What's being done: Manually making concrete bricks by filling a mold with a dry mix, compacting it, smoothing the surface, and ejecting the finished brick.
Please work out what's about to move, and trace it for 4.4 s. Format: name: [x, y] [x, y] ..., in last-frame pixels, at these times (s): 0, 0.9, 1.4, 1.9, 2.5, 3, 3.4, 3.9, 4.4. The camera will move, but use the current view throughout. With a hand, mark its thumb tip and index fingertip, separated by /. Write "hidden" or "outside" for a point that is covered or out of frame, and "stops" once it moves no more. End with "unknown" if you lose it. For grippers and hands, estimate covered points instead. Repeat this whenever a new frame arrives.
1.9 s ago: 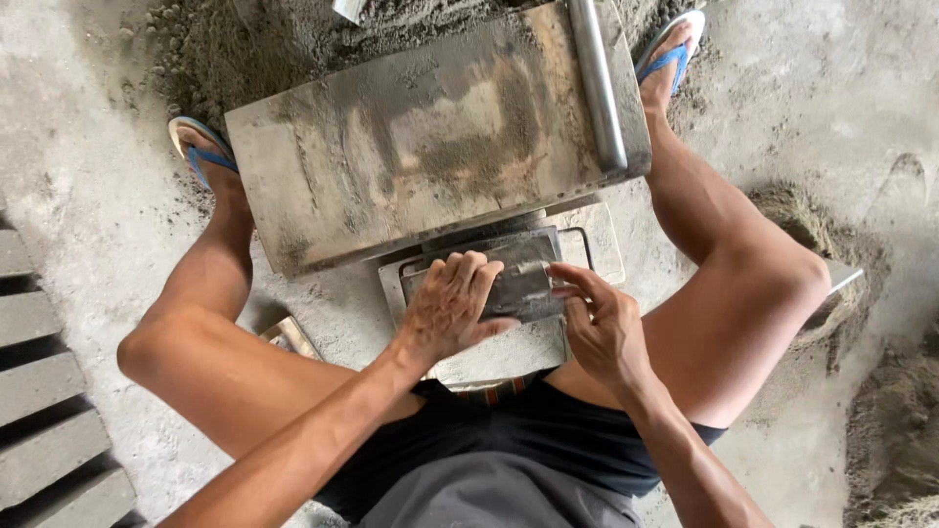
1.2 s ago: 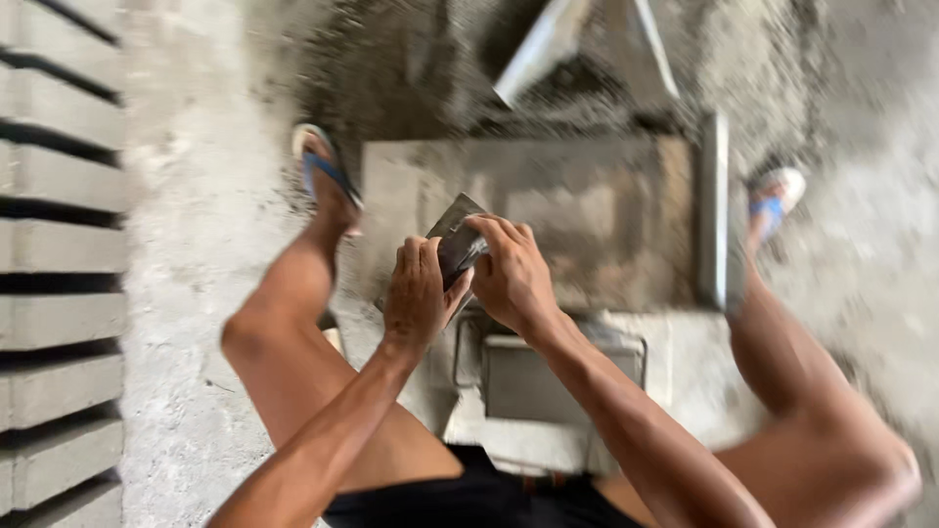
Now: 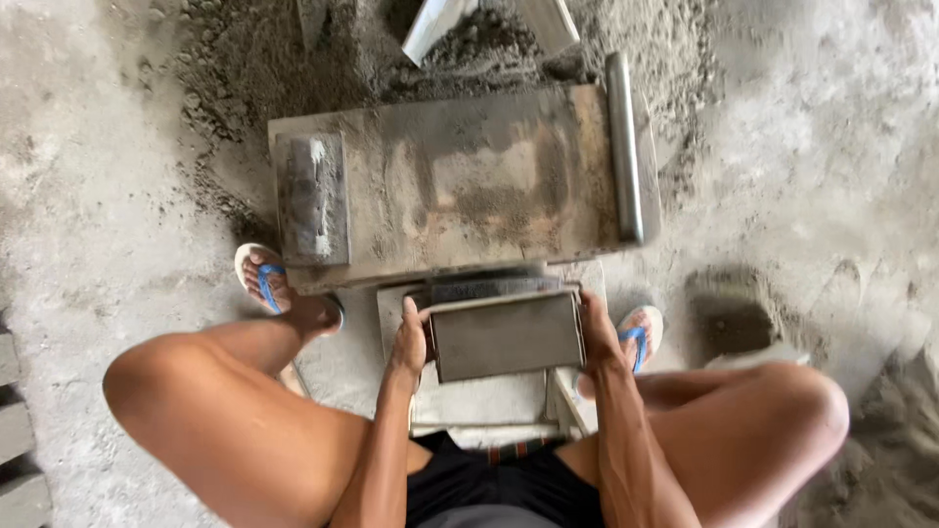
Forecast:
fresh concrete brick: [506, 337] hidden hidden hidden outside outside outside outside outside

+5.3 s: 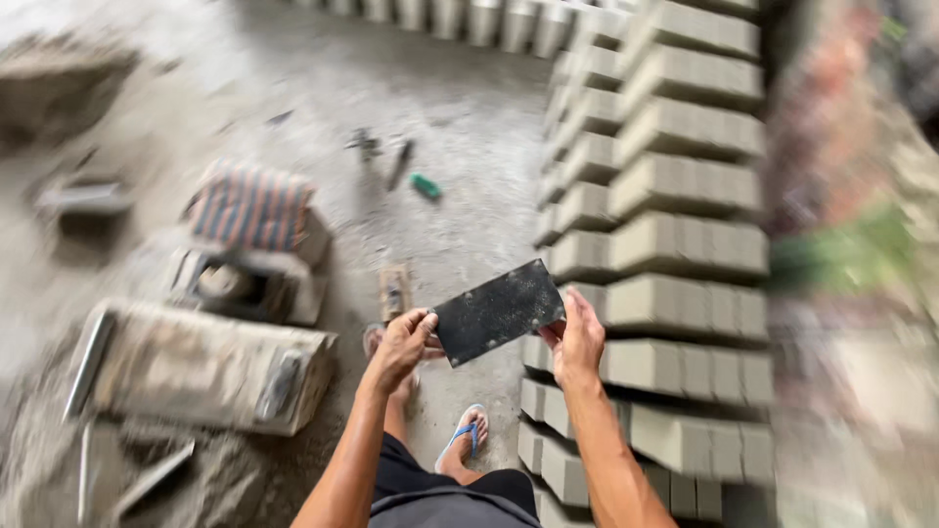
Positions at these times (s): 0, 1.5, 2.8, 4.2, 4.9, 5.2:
black rectangular base plate: [499, 312] [168, 335] [184, 360] stops
steel brick mold with two handles: [227, 285] [227, 285] [227, 285] [210, 273] [188, 366] [189, 368]
left hand: [437, 324]/[446, 323] [202, 324]/[224, 342] [218, 363]/[235, 383] [272, 311]/[276, 290] [252, 399]/[260, 384] [251, 397]/[260, 382]
right hand: [570, 305]/[569, 302] [153, 308]/[142, 317] [139, 350]/[136, 351] [139, 268]/[145, 255] [110, 361]/[128, 353] [110, 361]/[131, 351]

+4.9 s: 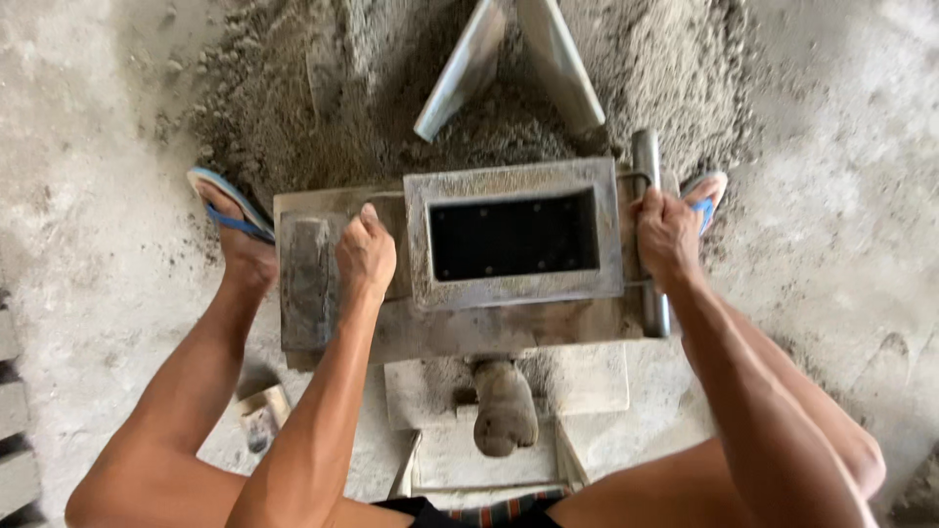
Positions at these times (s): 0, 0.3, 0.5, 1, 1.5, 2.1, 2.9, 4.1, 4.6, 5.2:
flat metal scraper plate: [462, 70] [462, 70] [462, 70] outside outside [432, 59] [433, 90] [429, 74] [374, 133] [449, 222]
flat metal scraper plate: [558, 66] [558, 66] [558, 66] outside outside [548, 30] [628, 63] [542, 123] [478, 119] [575, 170]
left hand: [366, 213]/[382, 238] [369, 216]/[385, 241] [366, 196]/[379, 216] outside [433, 10]/[430, 21] [436, 98]/[436, 107] [430, 153]/[426, 131] [438, 85]/[428, 85] [372, 147]/[361, 139] [467, 283]/[443, 255]
right hand: [649, 200]/[630, 222] [650, 201]/[630, 225] [649, 191]/[644, 212] outside/[631, 1] outside/[577, 7] [557, 56]/[546, 77] [630, 115]/[608, 141] [579, 121]/[578, 122] [513, 122]/[514, 132] [608, 225]/[591, 199]

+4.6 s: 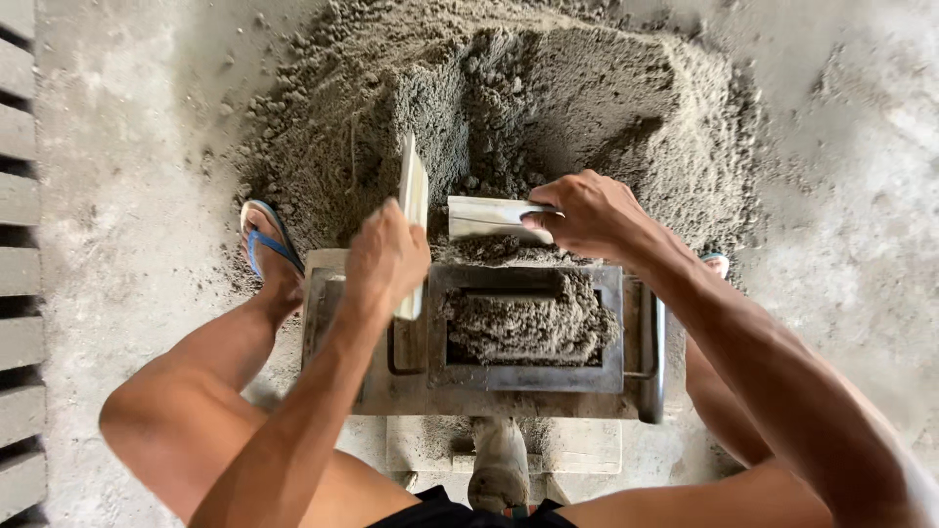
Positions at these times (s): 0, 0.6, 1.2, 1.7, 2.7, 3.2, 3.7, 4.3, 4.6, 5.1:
flat metal scraper plate: [412, 223] [471, 297] [538, 314] [462, 293] [371, 316] [461, 164] [498, 166] stops
flat metal scraper plate: [506, 220] [589, 286] [531, 359] [541, 314] [716, 335] [615, 161] [581, 163] stops
left hand: [411, 241]/[401, 227] [482, 364]/[461, 333] [511, 329]/[541, 318] [465, 349]/[450, 309] [372, 356]/[364, 322] [460, 168]/[459, 163] [404, 265]/[403, 279] [280, 300]/[292, 298] [166, 402]/[132, 396] [294, 450]/[265, 444]
right hand: [537, 227]/[537, 232] [615, 340]/[602, 310] [584, 356]/[568, 350] [601, 329]/[565, 320] [732, 381]/[730, 397] [618, 193]/[628, 193] [673, 289]/[678, 277] [619, 297]/[617, 301] [155, 364]/[176, 366] [244, 485]/[242, 463]

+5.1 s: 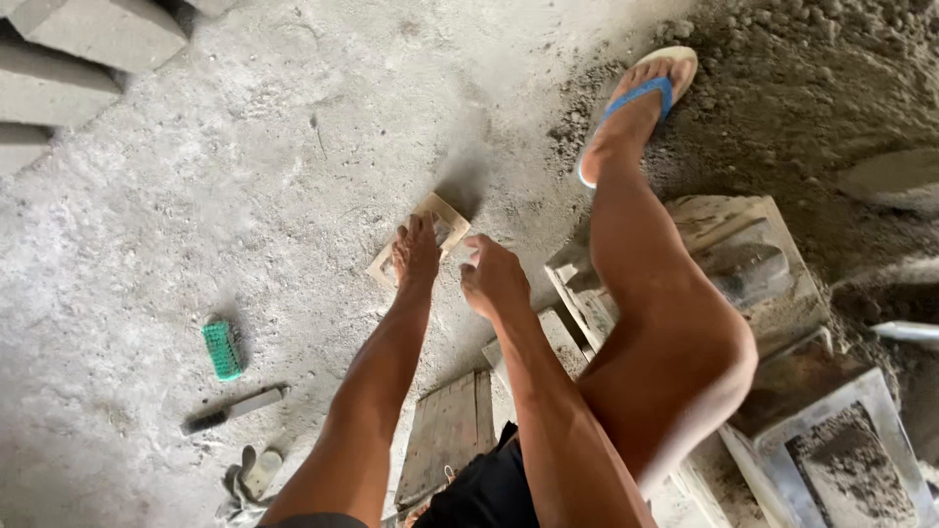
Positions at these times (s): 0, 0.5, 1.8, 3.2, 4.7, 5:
wooden tamper block with handle: [420, 243] outside outside outside outside outside
left hand: [442, 259]/[431, 229] outside outside [784, 483]/[876, 435] [802, 496]/[894, 446] [803, 494]/[888, 442]
right hand: [464, 276]/[469, 251] outside outside outside outside outside

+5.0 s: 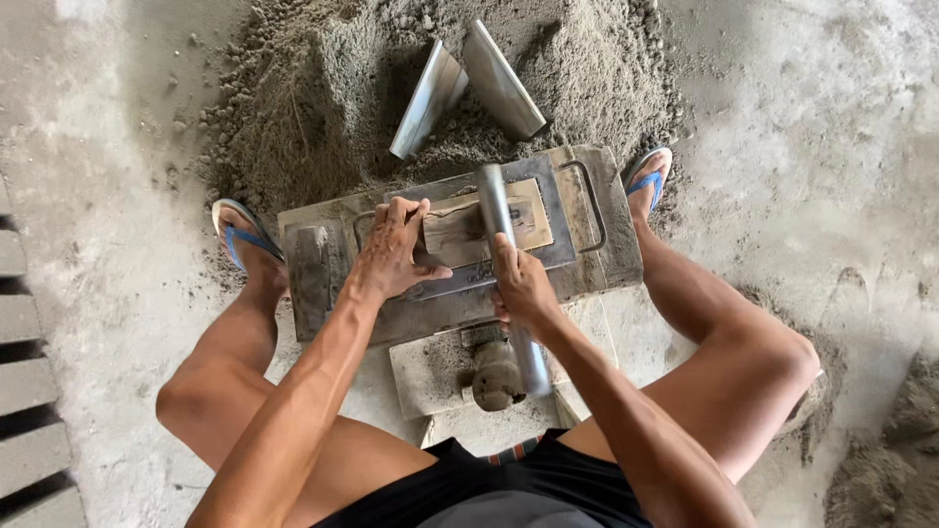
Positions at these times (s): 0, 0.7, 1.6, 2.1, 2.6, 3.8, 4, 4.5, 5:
wooden tamper block with handle: [481, 226] [480, 223] [299, 251] [216, 437] [142, 457] hidden hidden hidden hidden
steel pipe: [514, 279] [600, 245] [570, 201] [570, 201] [570, 201] [570, 201] [570, 201] [570, 201] hidden
small flat metal scraper plate: hidden hidden [741, 482] hidden hidden [769, 392] [777, 385] [768, 332] [706, 431]
left hand: [449, 284]/[426, 213] [504, 260]/[483, 208] [377, 241]/[341, 190] [290, 409]/[253, 397] [236, 243]/[221, 223] [793, 319]/[771, 318] [779, 345]/[781, 339] [779, 313]/[765, 305] [842, 383]/[828, 379]
right hand: [503, 247]/[498, 288] [586, 208]/[585, 249] [398, 216]/[372, 165] [266, 413]/[248, 381] [271, 273]/[237, 240] [773, 391]/[802, 404] [753, 401]/[751, 408] [716, 347]/[717, 351] [692, 440]/[696, 453]

